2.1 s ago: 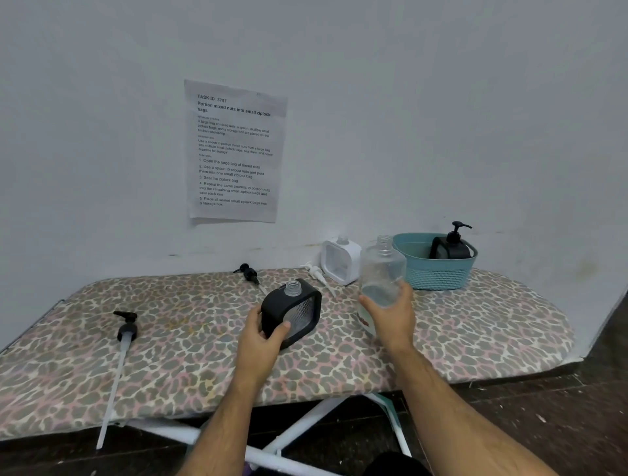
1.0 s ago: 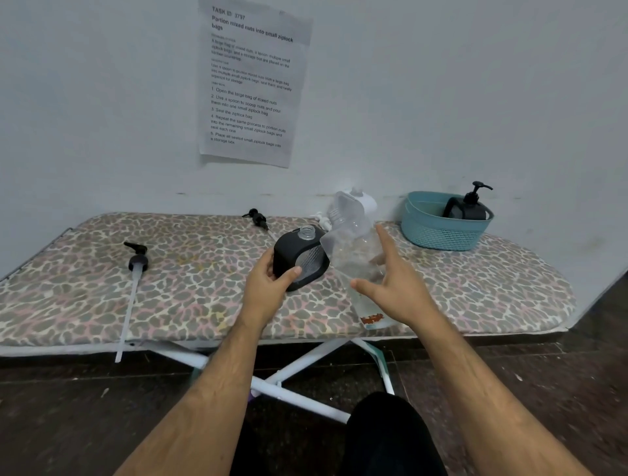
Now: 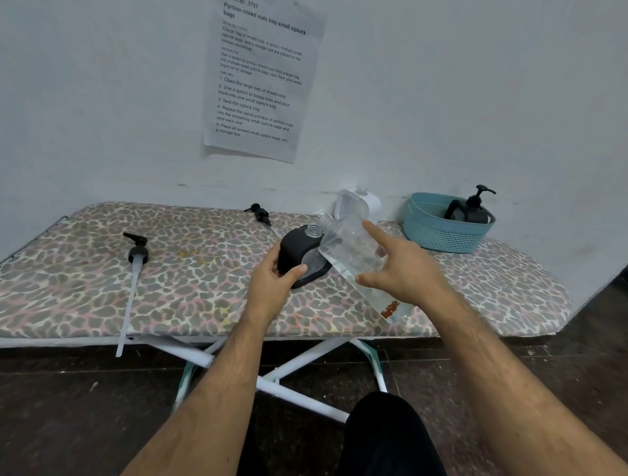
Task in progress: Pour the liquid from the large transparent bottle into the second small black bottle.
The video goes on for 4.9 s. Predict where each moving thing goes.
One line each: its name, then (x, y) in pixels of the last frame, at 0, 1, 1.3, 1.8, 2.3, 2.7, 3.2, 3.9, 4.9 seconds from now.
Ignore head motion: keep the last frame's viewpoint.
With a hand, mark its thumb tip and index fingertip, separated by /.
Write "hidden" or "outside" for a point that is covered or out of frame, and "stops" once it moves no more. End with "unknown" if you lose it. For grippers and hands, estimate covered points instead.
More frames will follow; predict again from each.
large transparent bottle: (365, 267) (368, 265) (369, 263) (370, 261) (370, 259) stops
right hand: (354, 274)/(365, 214) (356, 272)/(363, 210) (358, 271)/(360, 209) (360, 269)/(359, 206) stops

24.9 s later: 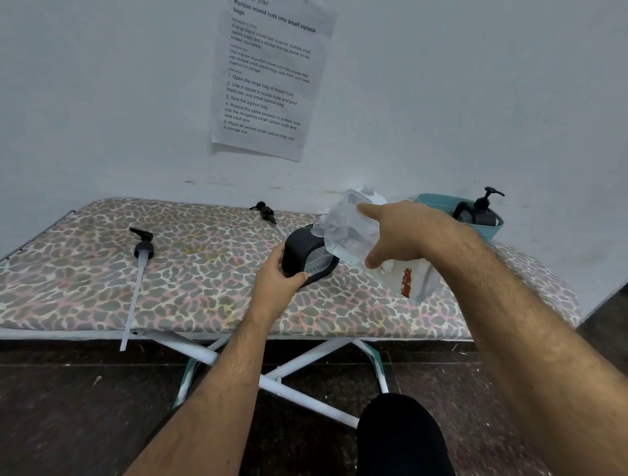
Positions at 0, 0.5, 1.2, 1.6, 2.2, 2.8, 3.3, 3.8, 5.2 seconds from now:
large transparent bottle: (378, 248) (377, 248) (378, 248) (377, 248) (378, 247) (376, 252) (366, 270) (392, 259) (435, 244)
right hand: (366, 263)/(356, 200) (366, 264)/(356, 201) (367, 263)/(357, 201) (366, 262)/(356, 200) (365, 261)/(355, 200) (365, 267)/(359, 203) (357, 282)/(369, 219) (376, 267)/(406, 242) (400, 263)/(458, 245)

